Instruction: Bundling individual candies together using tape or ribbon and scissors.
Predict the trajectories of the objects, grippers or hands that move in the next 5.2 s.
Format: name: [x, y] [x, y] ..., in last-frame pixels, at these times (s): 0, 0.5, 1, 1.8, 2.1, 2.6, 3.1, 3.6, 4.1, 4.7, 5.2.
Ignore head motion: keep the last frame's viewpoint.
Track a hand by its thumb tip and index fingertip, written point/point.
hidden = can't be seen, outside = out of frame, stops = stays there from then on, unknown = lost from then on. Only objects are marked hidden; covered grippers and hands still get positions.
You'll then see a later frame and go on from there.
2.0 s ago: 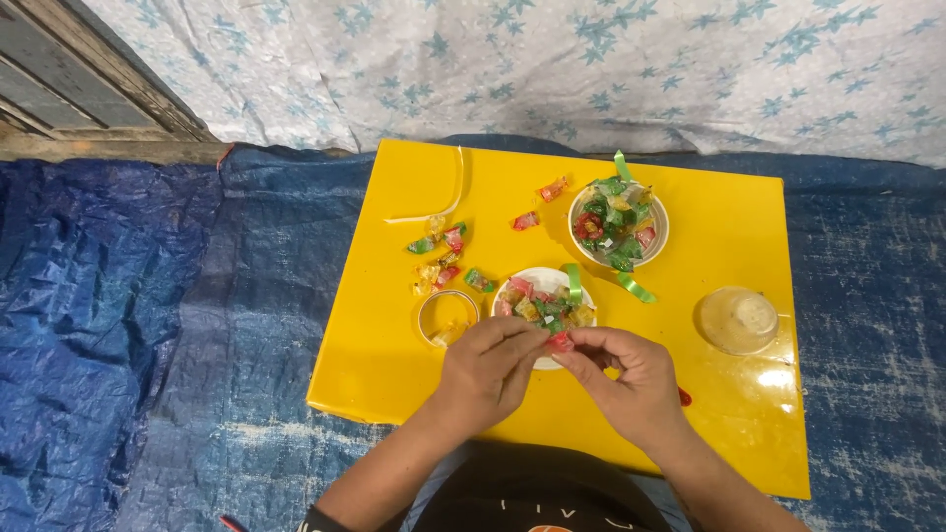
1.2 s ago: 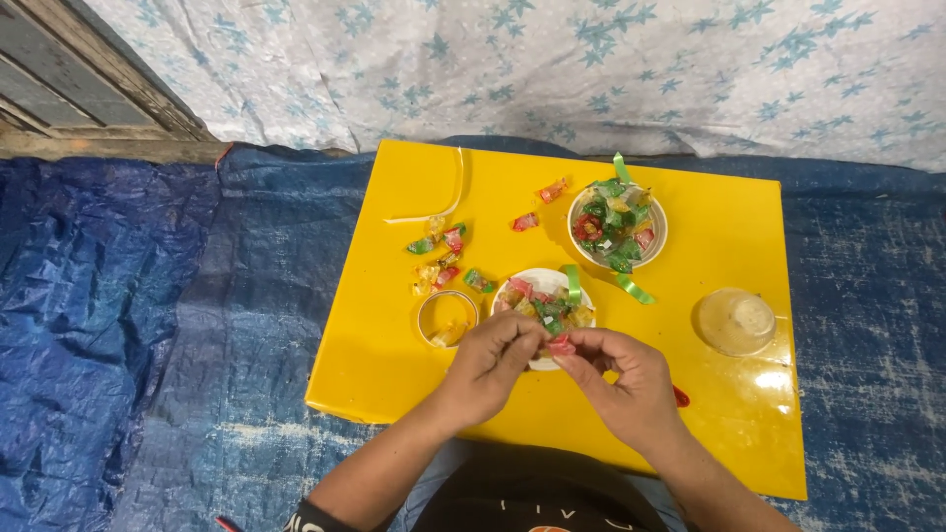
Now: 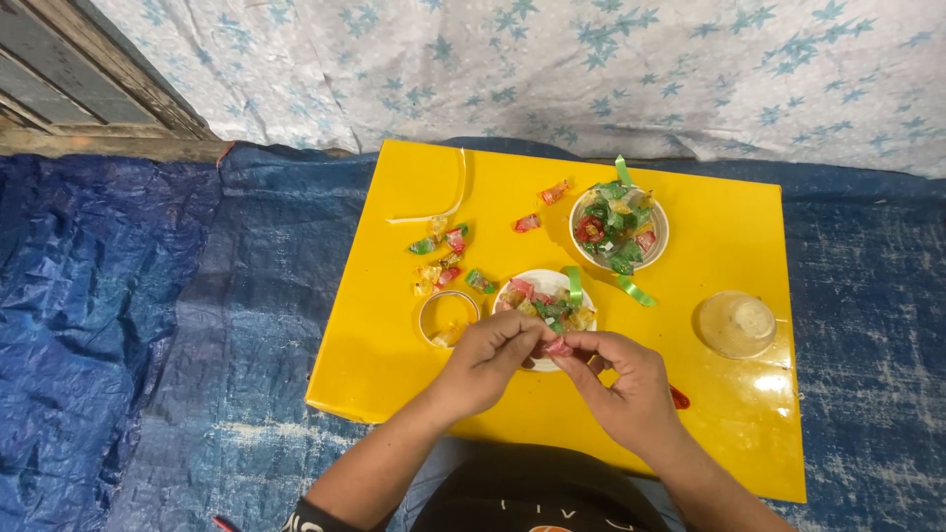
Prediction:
red wrapped candy: [556, 347] [553, 350] [551, 350] [525, 320] [514, 316] [535, 329] [543, 340] [540, 340] [549, 348] [551, 341] [548, 330]
red thread snips with black blades: [677, 396] [677, 396] [677, 396] [677, 396] [643, 377] [632, 380] [634, 336] [599, 347] [604, 331] [603, 333] [617, 326]
left hand: [534, 333]/[551, 342] [544, 337]/[536, 355] [540, 334]/[549, 345] [508, 309]/[518, 318] [492, 300]/[514, 294] [531, 333]/[522, 312] [533, 336]/[539, 314] [542, 349]/[548, 322] [546, 363]/[545, 319] [553, 351]/[539, 293] [548, 340]/[533, 291]
right hand: [559, 362]/[555, 346] [556, 363]/[551, 347] [566, 359]/[561, 343] [599, 357]/[600, 346] [636, 397]/[651, 368] [632, 389]/[637, 362] [624, 345]/[606, 322] [563, 335]/[564, 342] [566, 332]/[578, 352] [566, 325]/[566, 339] [582, 316]/[561, 321]

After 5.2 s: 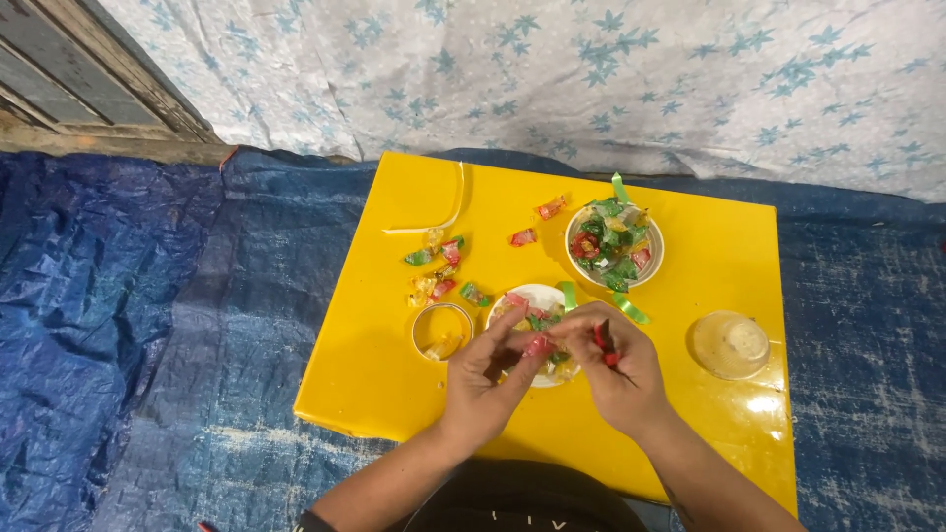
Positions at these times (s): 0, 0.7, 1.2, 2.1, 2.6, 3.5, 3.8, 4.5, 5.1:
red wrapped candy: [538, 346] [544, 350] [538, 338] [532, 324] [528, 332] [529, 341] stops
red thread snips with black blades: [606, 344] [596, 346] [599, 319] [559, 363] [555, 364] hidden hidden [554, 367] [556, 367]
left hand: [538, 356]/[524, 307] [551, 361]/[554, 353] [528, 338]/[537, 341] [518, 341]/[524, 322] [515, 341]/[528, 332] [522, 345]/[530, 334] stops
right hand: [572, 333]/[552, 337] [560, 339]/[564, 355] [615, 293]/[568, 282] [551, 371]/[542, 322] [549, 375]/[537, 325] [550, 372]/[535, 328] [544, 372]/[531, 330] [554, 378]/[537, 321] [552, 377]/[535, 326]

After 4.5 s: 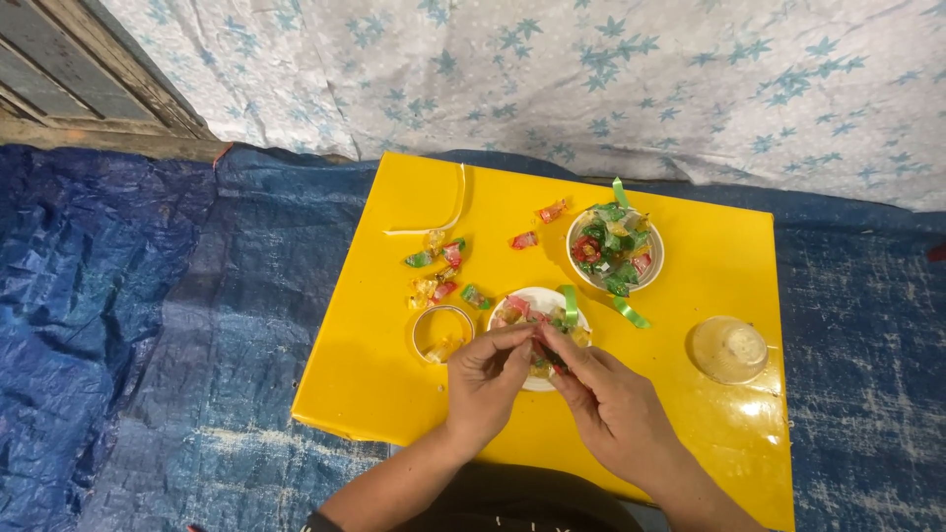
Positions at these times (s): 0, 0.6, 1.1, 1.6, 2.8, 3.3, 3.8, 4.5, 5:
red wrapped candy: [537, 346] [536, 348] [537, 351] [542, 353] [534, 347] [538, 354] [536, 360] [517, 346] [525, 340]
red thread snips with black blades: [562, 371] [564, 372] [568, 384] [572, 396] [563, 375] [561, 370] [587, 403] [743, 379] [753, 382]
left hand: [528, 347]/[536, 333] [529, 351]/[535, 334] [532, 350]/[536, 339] [529, 347]/[535, 343] [524, 354]/[528, 344] [533, 354]/[530, 348] [527, 355]/[523, 340] [502, 343]/[506, 329] [510, 338]/[514, 324]
right hand: [561, 382]/[545, 324] [558, 380]/[542, 330] [553, 376]/[540, 334] [566, 368]/[544, 333] [554, 382]/[538, 335] [567, 375]/[544, 336] [579, 377]/[547, 342] [759, 347]/[732, 314] [731, 373]/[756, 346]

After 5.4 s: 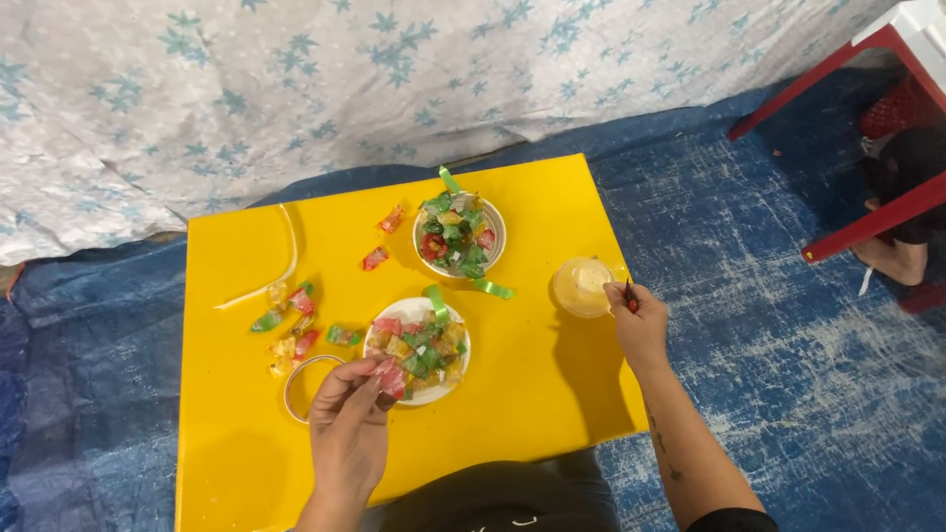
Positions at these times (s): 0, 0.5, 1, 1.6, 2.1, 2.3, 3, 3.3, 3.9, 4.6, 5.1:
red wrapped candy: [390, 377] [414, 383] [398, 389] [390, 400] stops
red thread snips with black blades: [631, 300] [519, 395] [465, 395] [438, 401] [446, 404] [449, 402] [450, 404] [442, 405] [469, 416] [437, 411] [436, 392]
left hand: [375, 383]/[371, 366] [403, 386]/[402, 367] [387, 393]/[382, 374] [385, 403]/[377, 385] [393, 407]/[372, 384] [397, 412]/[373, 387] [397, 407]/[376, 381] [393, 410]/[372, 386] [398, 408]/[374, 385] [389, 404]/[364, 379] [393, 405]/[378, 388]
right hand: [609, 288]/[609, 303] [511, 344]/[492, 365] [447, 416]/[437, 358] [428, 412]/[399, 383] [426, 418]/[393, 382] [427, 417]/[400, 388] [428, 423]/[396, 385] [426, 422]/[393, 388] [445, 398]/[416, 376] [424, 426]/[394, 379] [428, 412]/[392, 383]

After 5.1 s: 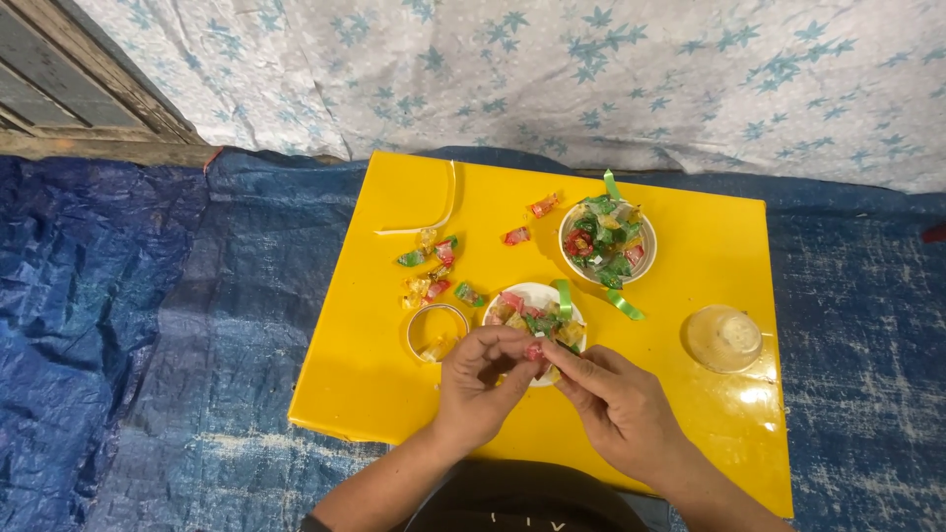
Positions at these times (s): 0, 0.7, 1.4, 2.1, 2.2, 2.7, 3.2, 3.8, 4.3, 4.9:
red wrapped candy: [535, 352] [538, 355] [558, 364] [545, 363] [544, 363] [553, 370] [549, 363] [557, 340] [562, 362] [584, 355]
red thread snips with black blades: [582, 369] [617, 400] [605, 393] [585, 366] [591, 366] [616, 416] [635, 393] [701, 388] [650, 386] [638, 369]
left hand: [537, 364]/[531, 343] [534, 367]/[522, 331] [558, 372]/[552, 328] [547, 372]/[549, 325] [549, 371]/[549, 327] [557, 382]/[556, 338] [550, 376]/[547, 332] [534, 353]/[537, 308] [548, 375]/[553, 338] [563, 370]/[565, 349]
right hand: [565, 384]/[545, 344] [607, 374]/[589, 328] [582, 406]/[586, 347] [581, 392]/[551, 355] [582, 388]/[548, 356] [597, 387]/[555, 361] [628, 368]/[599, 327] [671, 374]/[661, 371] [604, 380]/[615, 379] [606, 348]/[594, 351]

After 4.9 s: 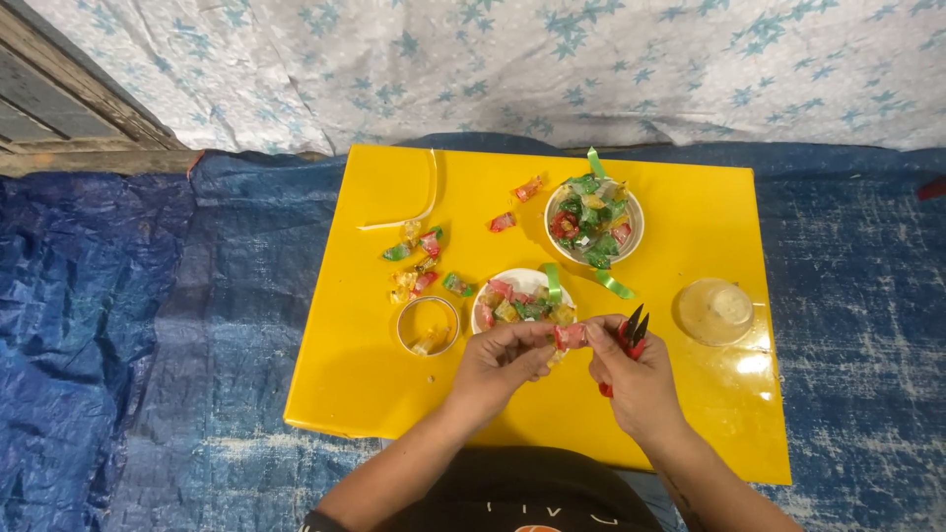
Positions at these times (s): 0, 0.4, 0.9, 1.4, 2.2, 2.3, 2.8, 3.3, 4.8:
red wrapped candy: [571, 337] [560, 342] [523, 335] [520, 338] [514, 329] [516, 328] [530, 337] [541, 335] [515, 308]
red thread snips with black blades: [625, 347] [615, 354] [600, 363] [574, 375] [540, 363] [540, 360] [580, 348] [588, 342] [536, 344]
left hand: [549, 353]/[551, 332] [559, 362]/[560, 341] [531, 350]/[536, 328] [522, 349]/[522, 330] [510, 347]/[512, 339] [511, 345]/[516, 333] [509, 340]/[520, 336] [519, 345]/[529, 327] [506, 327]/[512, 332]
right hand: [592, 328]/[581, 332] [584, 336]/[583, 345] [584, 370]/[585, 318] [539, 391]/[549, 345] [535, 378]/[527, 322] [534, 377]/[528, 322] [541, 360]/[568, 296] [545, 354]/[567, 292] [540, 356]/[524, 307]

